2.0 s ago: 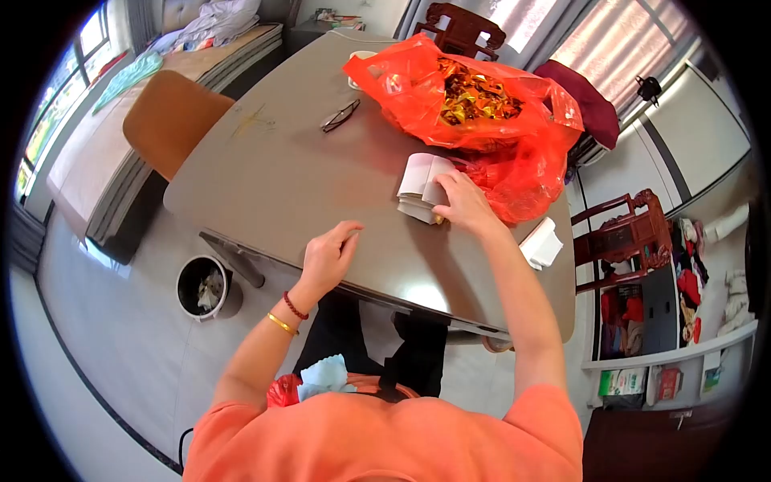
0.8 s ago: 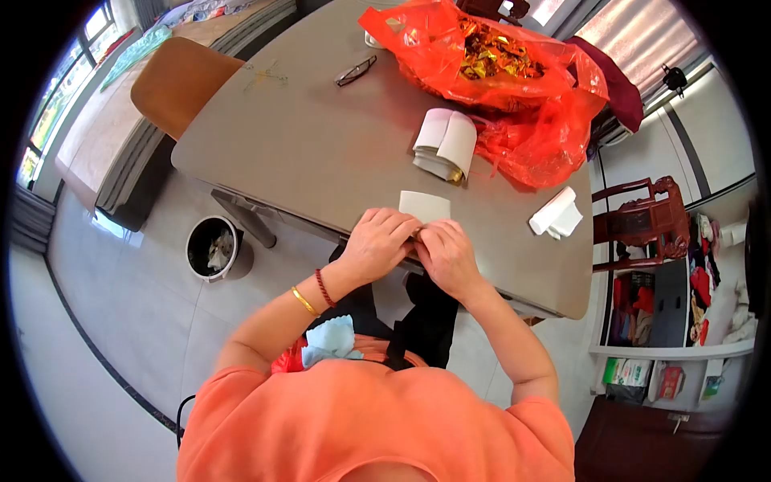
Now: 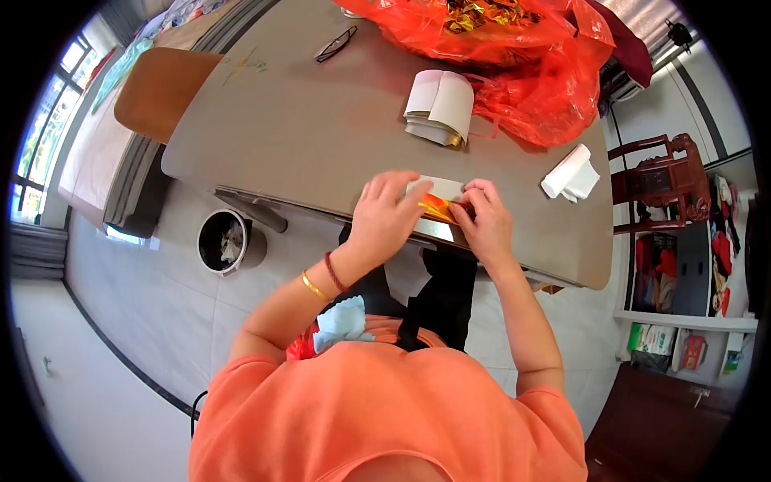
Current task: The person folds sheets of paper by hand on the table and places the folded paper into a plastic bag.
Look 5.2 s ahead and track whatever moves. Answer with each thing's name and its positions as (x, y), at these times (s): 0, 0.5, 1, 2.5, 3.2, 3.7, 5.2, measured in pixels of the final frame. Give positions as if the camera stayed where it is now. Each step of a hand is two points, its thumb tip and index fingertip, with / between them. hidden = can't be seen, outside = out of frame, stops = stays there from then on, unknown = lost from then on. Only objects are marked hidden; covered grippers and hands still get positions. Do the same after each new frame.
gold foil paper sheet with white back: (438, 202) (430, 194) (433, 193) (437, 194) (439, 196) (462, 223) (449, 220)
left hand: (421, 209)/(428, 186) (422, 252)/(440, 211) (423, 250)/(441, 208) (397, 235)/(407, 199) (400, 232)/(405, 196) (426, 250)/(437, 226) (437, 238)/(440, 216)
right hand: (452, 207)/(463, 204) (451, 202)/(456, 186) (452, 204)/(456, 187) (418, 245)/(418, 214) (455, 247)/(452, 226) (464, 241)/(467, 240) (460, 245)/(463, 220)

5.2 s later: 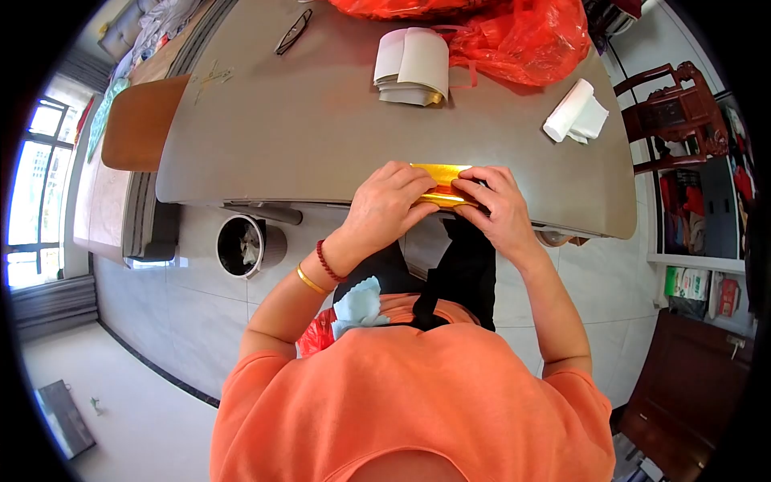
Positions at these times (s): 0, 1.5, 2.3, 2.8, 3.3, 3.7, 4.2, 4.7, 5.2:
gold foil paper sheet with white back: (442, 186) (444, 184) (441, 181) (437, 179) (439, 182) (437, 180) (447, 204) (439, 207) (429, 189)
left hand: (432, 208)/(430, 184) (430, 178)/(424, 166) (452, 215)/(460, 170) (417, 213)/(413, 163) (421, 216)/(427, 170) (416, 227)/(430, 191) (405, 225)/(383, 162) (434, 203)/(454, 168) (416, 222)/(433, 200)
right hand: (461, 210)/(458, 183) (460, 183)/(463, 174) (473, 215)/(468, 180) (445, 214)/(443, 176) (463, 220)/(468, 184) (462, 216)/(467, 180) (454, 220)/(462, 205) (464, 226)/(465, 208) (457, 214)/(450, 197)

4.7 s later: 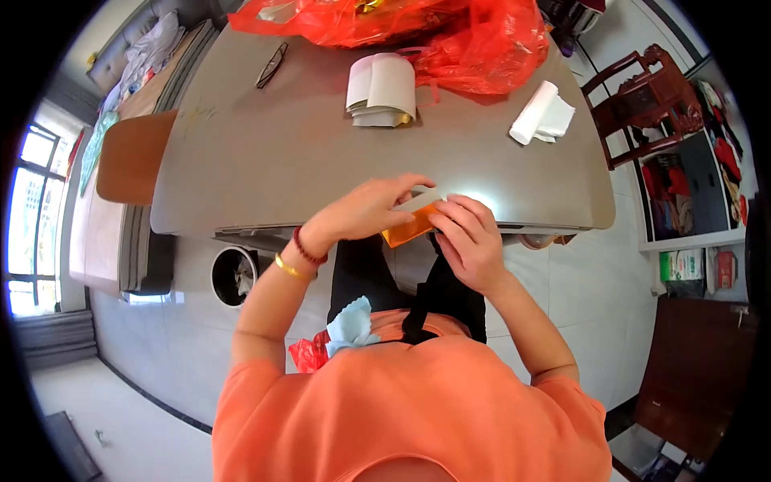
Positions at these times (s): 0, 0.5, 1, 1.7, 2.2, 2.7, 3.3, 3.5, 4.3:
gold foil paper sheet with white back: (413, 218) (404, 203) (401, 200) (402, 200) (407, 201) (405, 200) (411, 197) stops
left hand: (409, 215)/(424, 180) (395, 235)/(407, 213) (390, 240)/(409, 213) (392, 238)/(413, 211) (396, 234)/(420, 211) (387, 236)/(411, 215) (365, 232)/(381, 211) (381, 231)/(395, 214) (393, 204)/(388, 198)
right hand: (439, 233)/(436, 216) (433, 224)/(424, 209) (425, 205)/(430, 202) (428, 199)/(429, 194) (450, 217)/(439, 204) (456, 215)/(442, 202) (430, 231)/(415, 210) stops

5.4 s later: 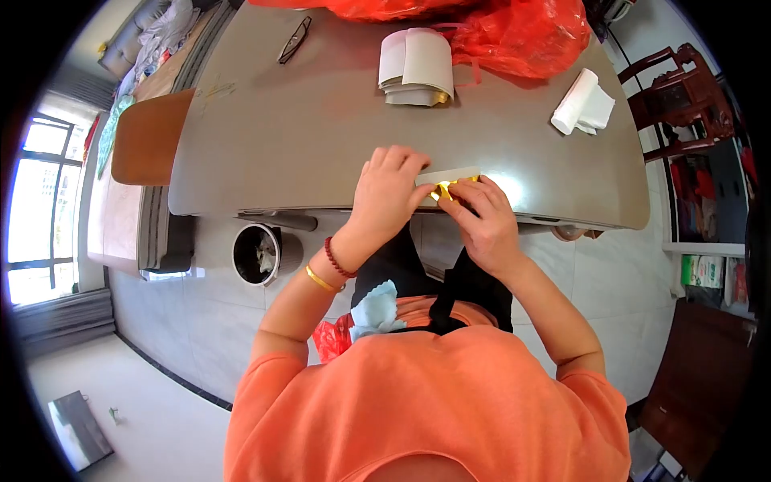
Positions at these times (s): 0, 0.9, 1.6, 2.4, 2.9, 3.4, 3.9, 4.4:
gold foil paper sheet with white back: (446, 184) (449, 204) (458, 207) (484, 207) (485, 208) (485, 209) (483, 198) (494, 201)
left hand: (424, 182)/(424, 162) (421, 218)/(433, 194) (437, 205)/(441, 196) (462, 210)/(463, 222) unknown
right hand: (459, 215)/(446, 199) (480, 213)/(467, 197) (479, 211)/(480, 198) (494, 220)/(486, 208) (496, 218)/(484, 210) (498, 216)/(488, 209) (499, 209)/(508, 215) (506, 204)/(516, 210)

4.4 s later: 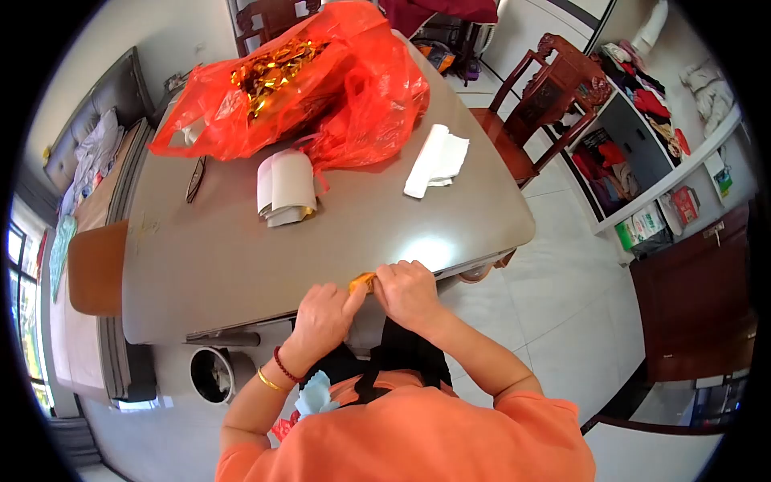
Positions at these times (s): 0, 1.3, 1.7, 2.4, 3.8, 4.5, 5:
left hand: (347, 300)/(357, 283) (261, 143)/(261, 93) (217, 112)/(224, 105) (209, 106)/(217, 85) (227, 286)/(223, 280) stops
right hand: (376, 281)/(385, 283) (399, 199)/(398, 187) (316, 79)/(311, 55) (338, 69)/(335, 52) (303, 324)/(297, 319) stops

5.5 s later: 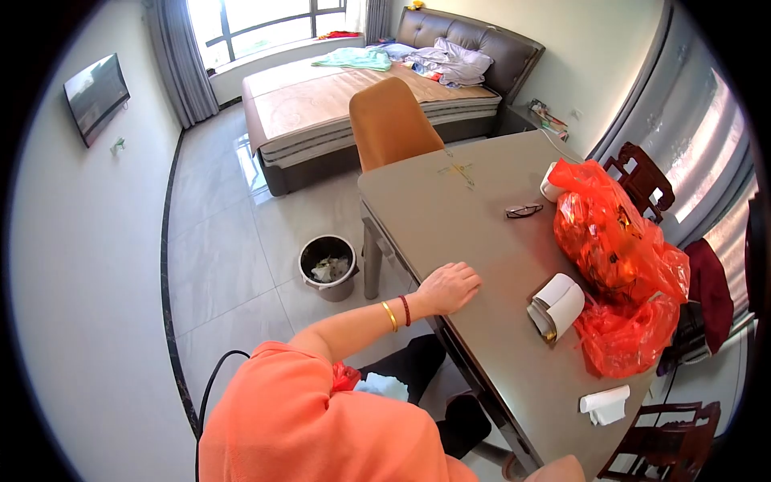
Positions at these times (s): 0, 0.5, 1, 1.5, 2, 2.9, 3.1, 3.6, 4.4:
gold foil paper sheet with white back: hidden hidden hidden hidden hidden (571, 311) (570, 312) (575, 313) (522, 380)
left hand: (474, 292)/(476, 285) (474, 291)/(476, 284) (475, 289)/(476, 285) (475, 288)/(478, 285) (473, 286)/(475, 282) (546, 328)/(568, 315) (543, 321)/(562, 311) (553, 310)/(565, 310) (493, 384)/(505, 382)
right hand: (486, 380)/(486, 373) (480, 398)/(478, 389) unknown

